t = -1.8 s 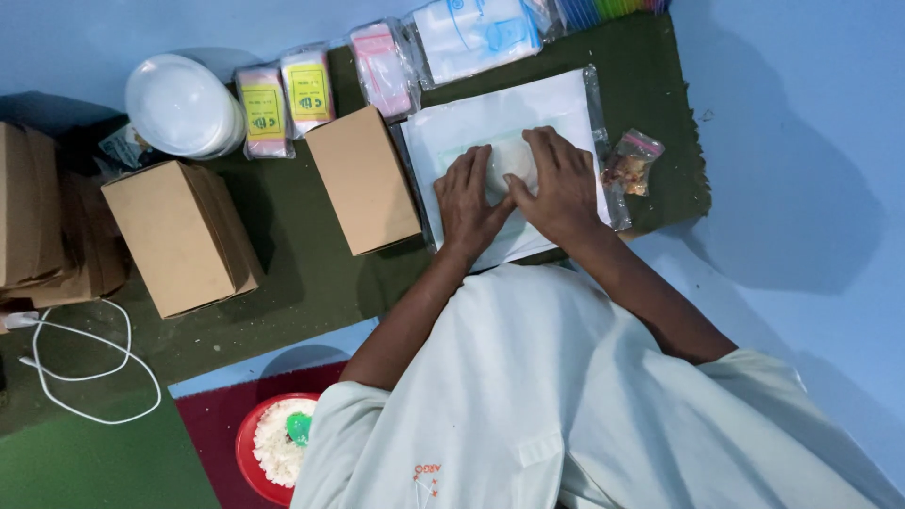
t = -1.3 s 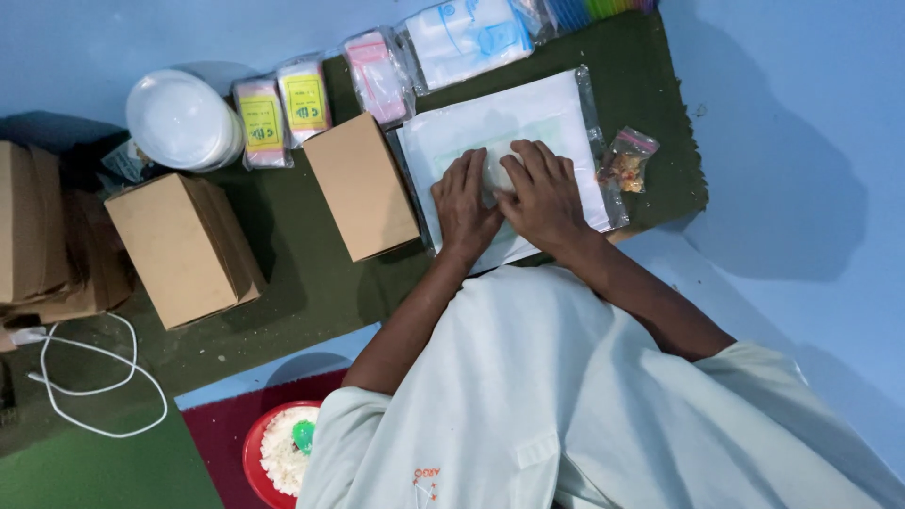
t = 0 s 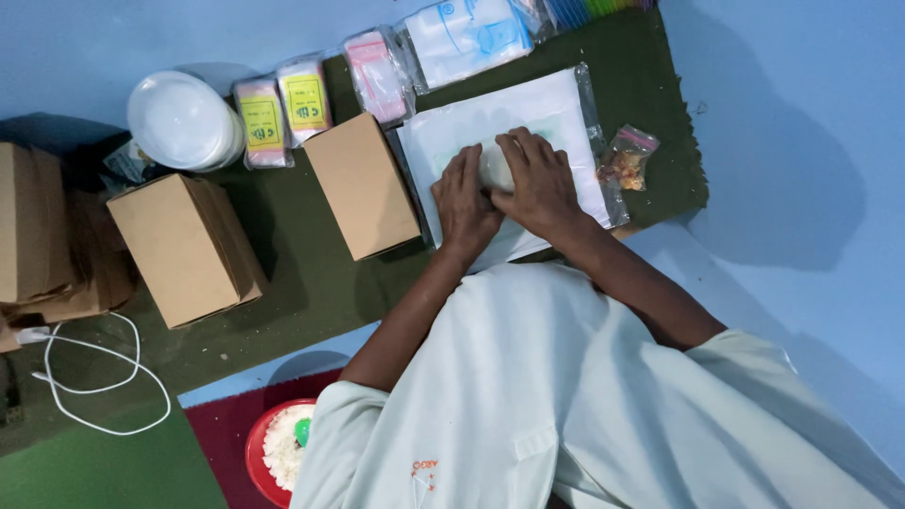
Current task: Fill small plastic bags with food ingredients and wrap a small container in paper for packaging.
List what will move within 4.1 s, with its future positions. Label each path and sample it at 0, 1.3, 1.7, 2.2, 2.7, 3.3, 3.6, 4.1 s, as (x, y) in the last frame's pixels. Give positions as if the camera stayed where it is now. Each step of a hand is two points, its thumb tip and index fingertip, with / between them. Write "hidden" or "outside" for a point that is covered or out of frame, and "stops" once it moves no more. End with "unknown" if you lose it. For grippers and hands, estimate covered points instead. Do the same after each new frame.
clear plastic cup: (498, 164) (569, 149) (626, 97) (625, 99) (639, 93) stops
left hand: (492, 194)/(478, 146) (510, 207)/(479, 155) (507, 207)/(478, 159) (507, 208)/(478, 162) (493, 199)/(468, 163) (487, 242)/(484, 221) (478, 250)/(475, 232) (462, 246)/(468, 234)
right hand: (496, 188)/(496, 137) (610, 134)/(553, 129) (637, 94)/(644, 95) (632, 97)/(647, 104) (651, 105)/(678, 89) (542, 239)/(539, 215) (532, 232)/(527, 226) (531, 221)/(531, 216)

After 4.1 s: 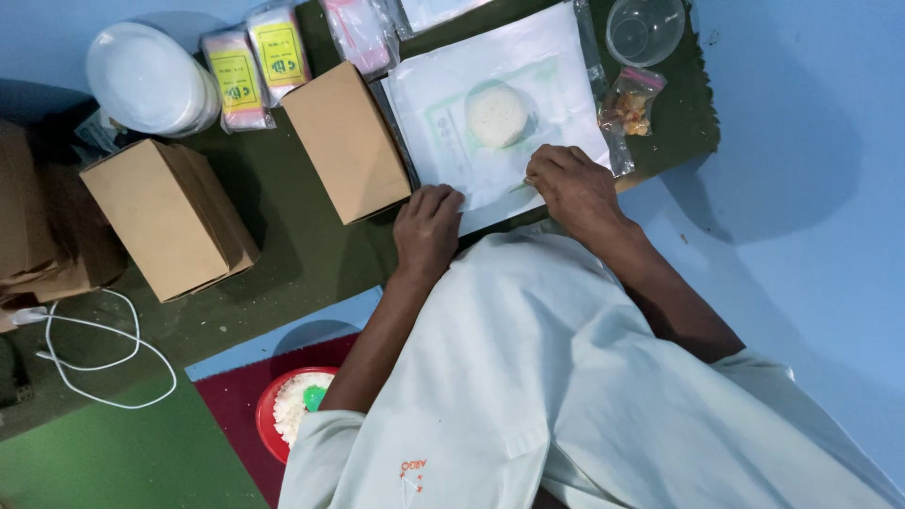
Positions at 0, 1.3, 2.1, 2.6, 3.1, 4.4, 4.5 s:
round mound of white rice: (496, 116) (511, 146) (508, 135) hidden hidden hidden hidden
left hand: (457, 207)/(462, 193) (471, 219)/(469, 216) (446, 195)/(446, 189) (459, 187)/(436, 171) (513, 176)/(499, 137) (530, 190)/(513, 142) (530, 191)/(513, 142)
right hand: (529, 176)/(529, 170) (573, 181)/(583, 185) (556, 127)/(558, 129) (552, 113)/(555, 119) (543, 113)/(552, 121) (492, 101)/(486, 64) (492, 95)/(485, 65)

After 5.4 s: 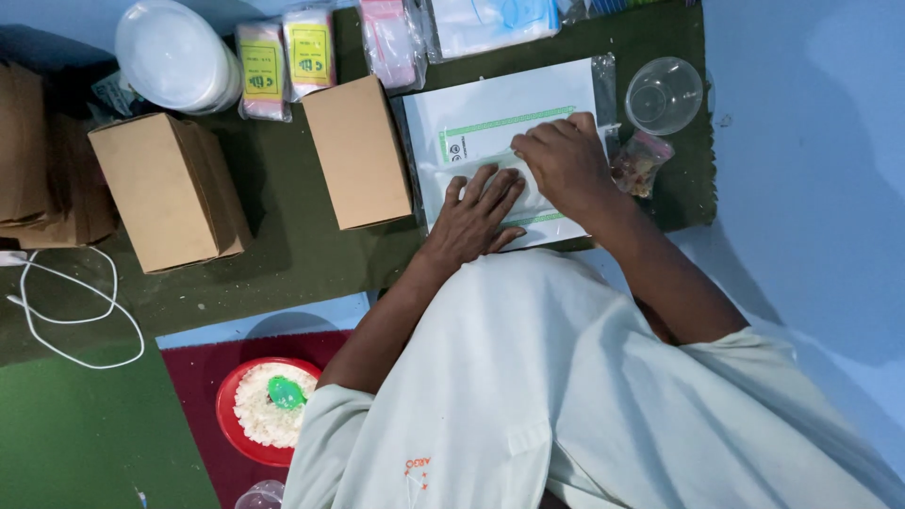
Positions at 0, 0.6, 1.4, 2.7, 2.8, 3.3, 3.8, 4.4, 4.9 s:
left hand: (528, 228)/(524, 180) (518, 207)/(511, 190) (518, 210)/(510, 184) (517, 205)/(511, 187) (517, 206)/(512, 188) (515, 204)/(513, 190) (507, 222)/(494, 209) (492, 213)/(488, 210) (483, 214)/(477, 215)
right hand: (514, 151)/(513, 144) (519, 177)/(517, 173) (514, 184)/(521, 184) (533, 188)/(535, 198) (534, 191)/(536, 199) (506, 213)/(507, 185) (506, 210)/(509, 194) (501, 208)/(504, 198) (498, 210)/(508, 204)

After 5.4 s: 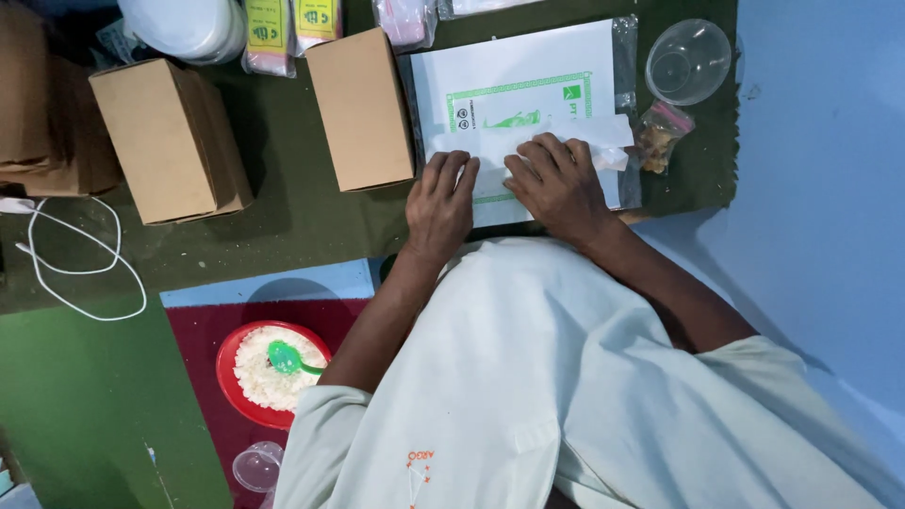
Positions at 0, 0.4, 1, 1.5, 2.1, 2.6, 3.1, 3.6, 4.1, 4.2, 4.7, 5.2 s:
left hand: (469, 173)/(476, 159) (469, 171)/(466, 159) (462, 168)/(453, 164) (467, 183)/(460, 170) (462, 184)/(460, 175) (457, 182)/(454, 169) (462, 156)/(470, 140) (429, 178)/(438, 150) (444, 167)/(443, 111) (444, 165)/(444, 107) (447, 163)/(443, 142) (457, 153)/(448, 151)

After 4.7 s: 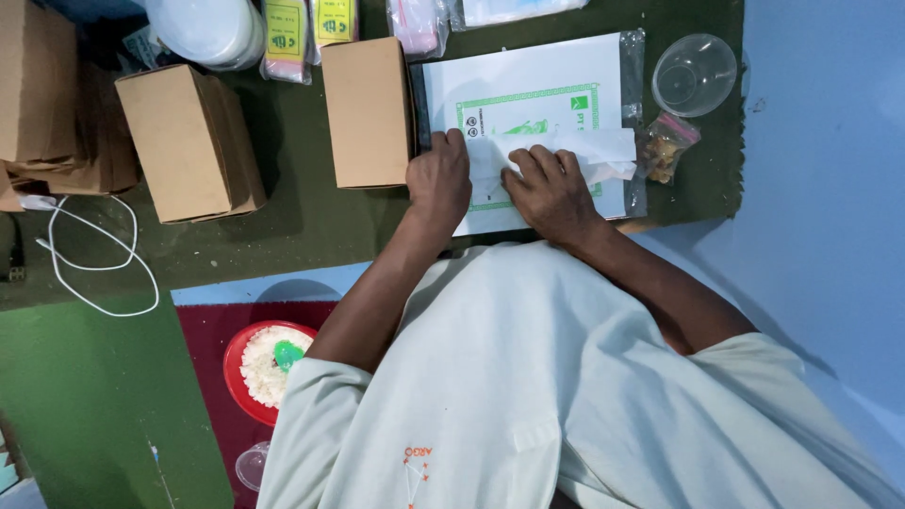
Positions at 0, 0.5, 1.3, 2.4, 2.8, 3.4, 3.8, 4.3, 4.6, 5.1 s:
white wrapping paper sheet with green print: (532, 154) (531, 155) (529, 156) (549, 155) (554, 150) (564, 145) (557, 147) (546, 153) stops
left hand: (455, 170)/(452, 149) (466, 160)/(457, 158) (466, 172)/(457, 173) (518, 162)/(512, 156) (529, 168)/(522, 159) (543, 151)/(542, 166) (525, 139)/(535, 171) (503, 161)/(506, 139) (513, 173)/(520, 149) (493, 157)/(514, 144)
right hand: (503, 172)/(505, 169) (503, 173)/(504, 170) (501, 172)/(510, 178) (513, 187)/(524, 178) (520, 198)/(529, 189) (571, 168)/(562, 156) (542, 152)/(560, 135) (553, 169)/(558, 149) (564, 164)/(564, 148) (533, 182)/(527, 171)

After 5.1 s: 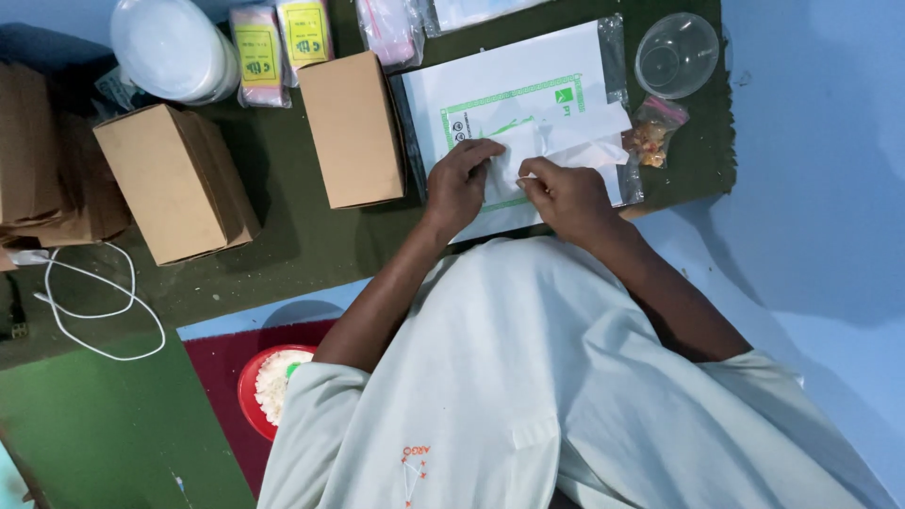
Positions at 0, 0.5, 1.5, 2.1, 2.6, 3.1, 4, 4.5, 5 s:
white wrapping paper sheet with green print: (534, 151) (537, 147) (547, 141) (556, 147) (552, 152) (557, 154) stops
left hand: (483, 161)/(503, 146) (514, 173)/(505, 138) (536, 178)/(534, 136) (542, 186)/(539, 137) (543, 188)/(541, 136) (546, 189)/(552, 143) stops
right hand: (526, 182)/(519, 172) (535, 185)/(531, 176) (537, 161)/(545, 154) (586, 138)/(579, 115) (576, 145)/(574, 143) (560, 169)/(573, 158) (591, 158)/(615, 120) (621, 148)/(627, 143) (599, 156)/(627, 144)

